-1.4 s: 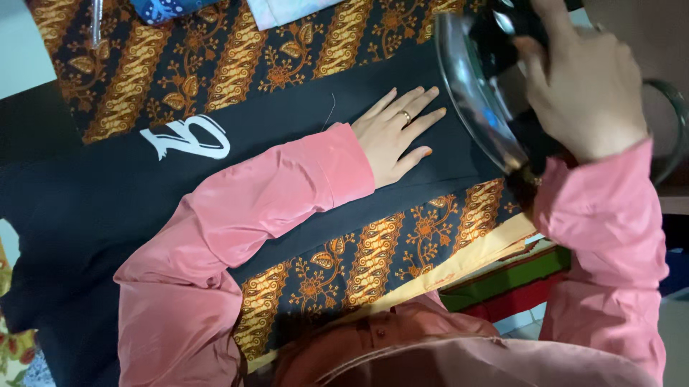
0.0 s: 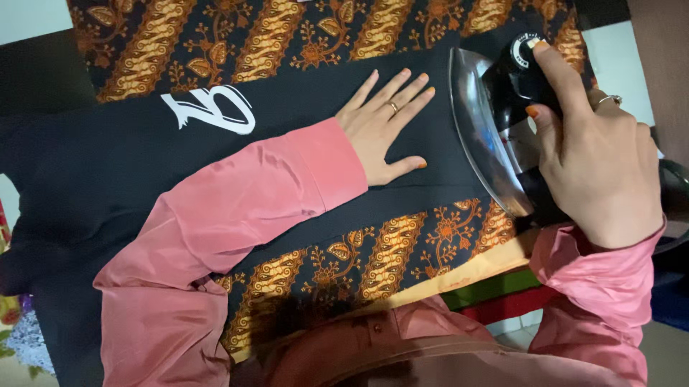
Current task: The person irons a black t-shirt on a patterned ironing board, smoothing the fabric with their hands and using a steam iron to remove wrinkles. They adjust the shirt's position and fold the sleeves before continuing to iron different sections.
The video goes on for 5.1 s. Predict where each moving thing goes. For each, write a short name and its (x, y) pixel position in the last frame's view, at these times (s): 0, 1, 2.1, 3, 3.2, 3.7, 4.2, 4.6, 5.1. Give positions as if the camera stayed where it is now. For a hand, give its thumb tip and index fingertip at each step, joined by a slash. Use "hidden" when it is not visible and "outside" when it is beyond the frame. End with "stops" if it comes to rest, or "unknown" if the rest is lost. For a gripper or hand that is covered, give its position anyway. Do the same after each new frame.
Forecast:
black and chrome iron: (511, 134) (490, 124) (460, 109) (439, 129) (447, 155) (419, 136) (413, 168) (388, 134) (394, 177)
left hand: (420, 162)/(432, 90) (422, 155)/(422, 75) (398, 167)/(393, 95) (384, 173)/(375, 104) (371, 177)/(362, 110) (369, 186)/(361, 120) (351, 189)/(340, 122) (342, 187)/(327, 121) (330, 193)/(312, 130)
right hand: (533, 108)/(545, 46) (501, 96)/(508, 23) (466, 75)/(470, 1) (445, 97)/(446, 26) (457, 133)/(459, 60) (427, 110)/(427, 40) (428, 148)/(420, 76) (393, 106)/(384, 30) (403, 163)/(394, 95)

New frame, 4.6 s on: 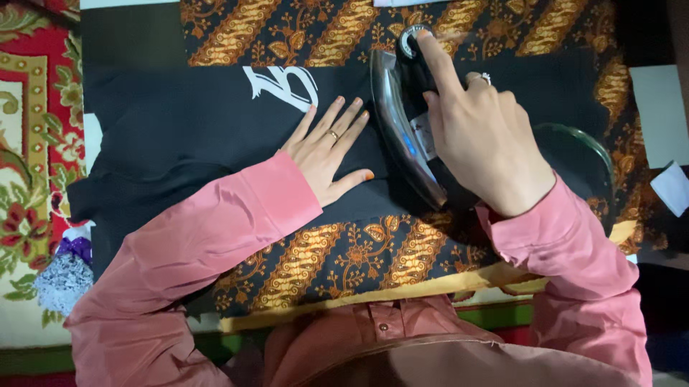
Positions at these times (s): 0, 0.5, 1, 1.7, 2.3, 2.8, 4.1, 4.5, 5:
black and chrome iron: (422, 124) (423, 164) (409, 141) (378, 132) (358, 149) (329, 133) (335, 191) (304, 154) (302, 166)
black t-shirt with white print: (339, 144) (339, 144) (339, 144) (323, 150) (327, 157) stops
left hand: (368, 175)/(362, 112) (356, 180)/(347, 119) (365, 139)/(349, 109) (241, 315)/(237, 301) (295, 167)/(291, 117) (285, 188)/(285, 130) (280, 195)/(255, 121) (284, 196)/(255, 123) (259, 170)/(232, 105)
right hand: (430, 99)/(432, 27) (433, 152)/(433, 88) (416, 125)/(416, 55) (384, 110)/(367, 45) (362, 130)/(340, 65) (329, 112)/(308, 43) (341, 186)/(319, 114) (300, 133)/(281, 60) (296, 152)/(275, 81)

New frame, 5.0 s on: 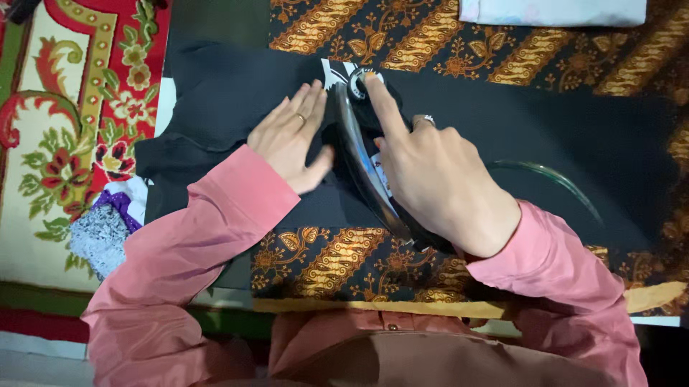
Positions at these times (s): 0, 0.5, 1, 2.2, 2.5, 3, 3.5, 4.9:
black and chrome iron: (382, 159) (364, 133) (361, 187) (331, 156) (341, 177) (325, 178) (326, 193) (263, 192)
left hand: (325, 158)/(316, 92) (311, 141)/(304, 84) (310, 148)/(301, 87) (298, 172)/(288, 124) (292, 167)/(283, 122) (283, 170)/(273, 125) (270, 177)/(256, 131) (238, 183)/(220, 142)
right hand: (379, 145)/(380, 74) (358, 107)/(353, 33) (356, 172)/(347, 108) (329, 144)/(314, 75) (338, 169)/(325, 102) (319, 169)/(297, 106) (327, 190)/(301, 122) (260, 181)/(227, 115)

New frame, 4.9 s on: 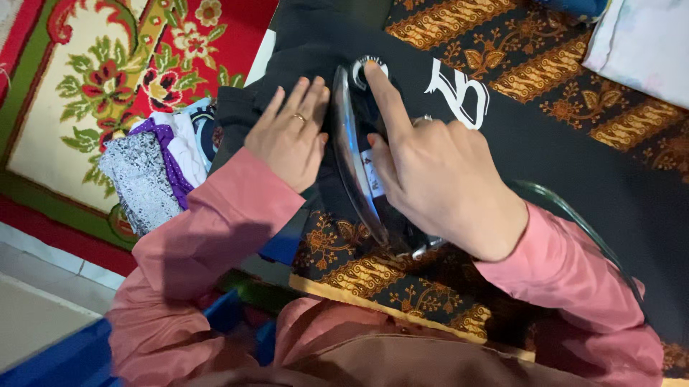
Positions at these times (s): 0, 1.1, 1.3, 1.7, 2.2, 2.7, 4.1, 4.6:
black and chrome iron: (377, 157) (344, 150) (343, 124) (354, 113) (372, 126) (406, 158) (461, 176) (469, 173)
left hand: (320, 137)/(320, 89) (301, 131)/(292, 72) (304, 134)/(284, 73) (302, 127)/(287, 70) (322, 132)/(311, 81) (332, 136)/(326, 88) (389, 175)/(395, 124) (395, 191)/(408, 146)
right hand: (376, 145)/(381, 66) (336, 131)/(323, 56) (338, 92)/(317, 25) (348, 79)/(337, 2) (372, 92)/(365, 11) (402, 130)/(399, 54) (467, 152)/(489, 77) (476, 146)/(507, 70)

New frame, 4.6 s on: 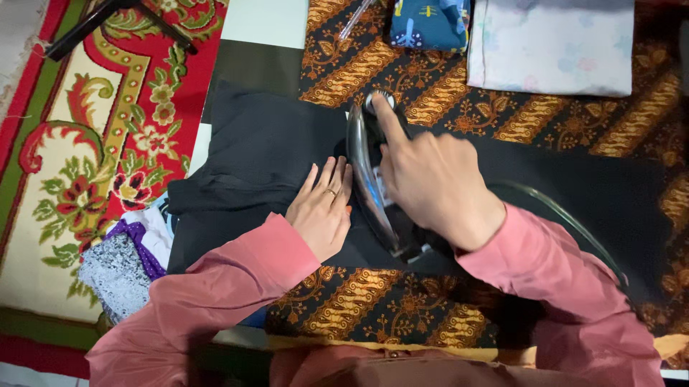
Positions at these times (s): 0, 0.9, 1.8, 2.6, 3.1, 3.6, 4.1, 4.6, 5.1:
black and chrome iron: (388, 178) (428, 188) (468, 197) (505, 216) (531, 251) (551, 234) (573, 230) (585, 262) (603, 238)
left hand: (346, 210)/(345, 168) (377, 227)/(380, 182) (391, 233)/(403, 188) (420, 247)/(442, 200) (454, 248)/(477, 202) (459, 245)/(484, 202) (458, 243)/(485, 203) (451, 243)/(481, 205) (452, 245)/(483, 206)
right hand: (385, 155)/(387, 91) (432, 165)/(443, 104) (474, 175)/(493, 115) (517, 197)/(540, 138) (546, 234)/(574, 180) (565, 218)/(598, 162) (590, 212)/(626, 158) (609, 251)/(633, 194) (625, 224)/(658, 167)

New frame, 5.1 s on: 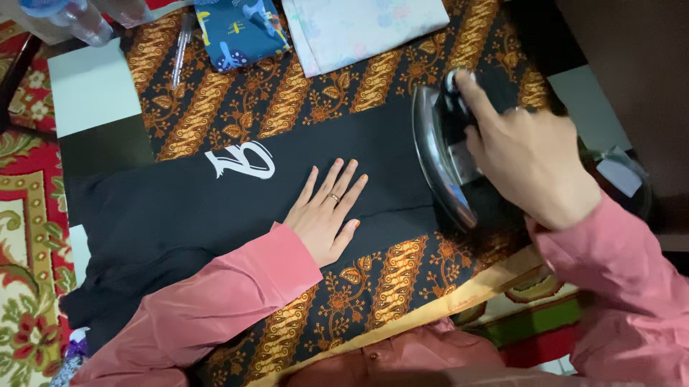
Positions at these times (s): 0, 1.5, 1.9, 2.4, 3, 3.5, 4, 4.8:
black and chrome iron: (463, 153) (483, 166) (503, 154) (510, 122) (548, 164) (527, 133) (559, 181) (612, 70)
left hand: (356, 222)/(363, 174) (438, 201)/(440, 177) (428, 201)/(445, 167) (427, 202)/(449, 168) (457, 204)/(476, 157) (461, 205)/(480, 150) (460, 205)/(478, 154) (469, 208)/(490, 155)
right hand: (473, 131)/(467, 68) (504, 156)/(492, 86) (519, 134)/(514, 71) (533, 89)/(531, 25) (568, 150)/(579, 80) (547, 106)/(554, 41) (580, 169)/(608, 98) (632, 103)/outside

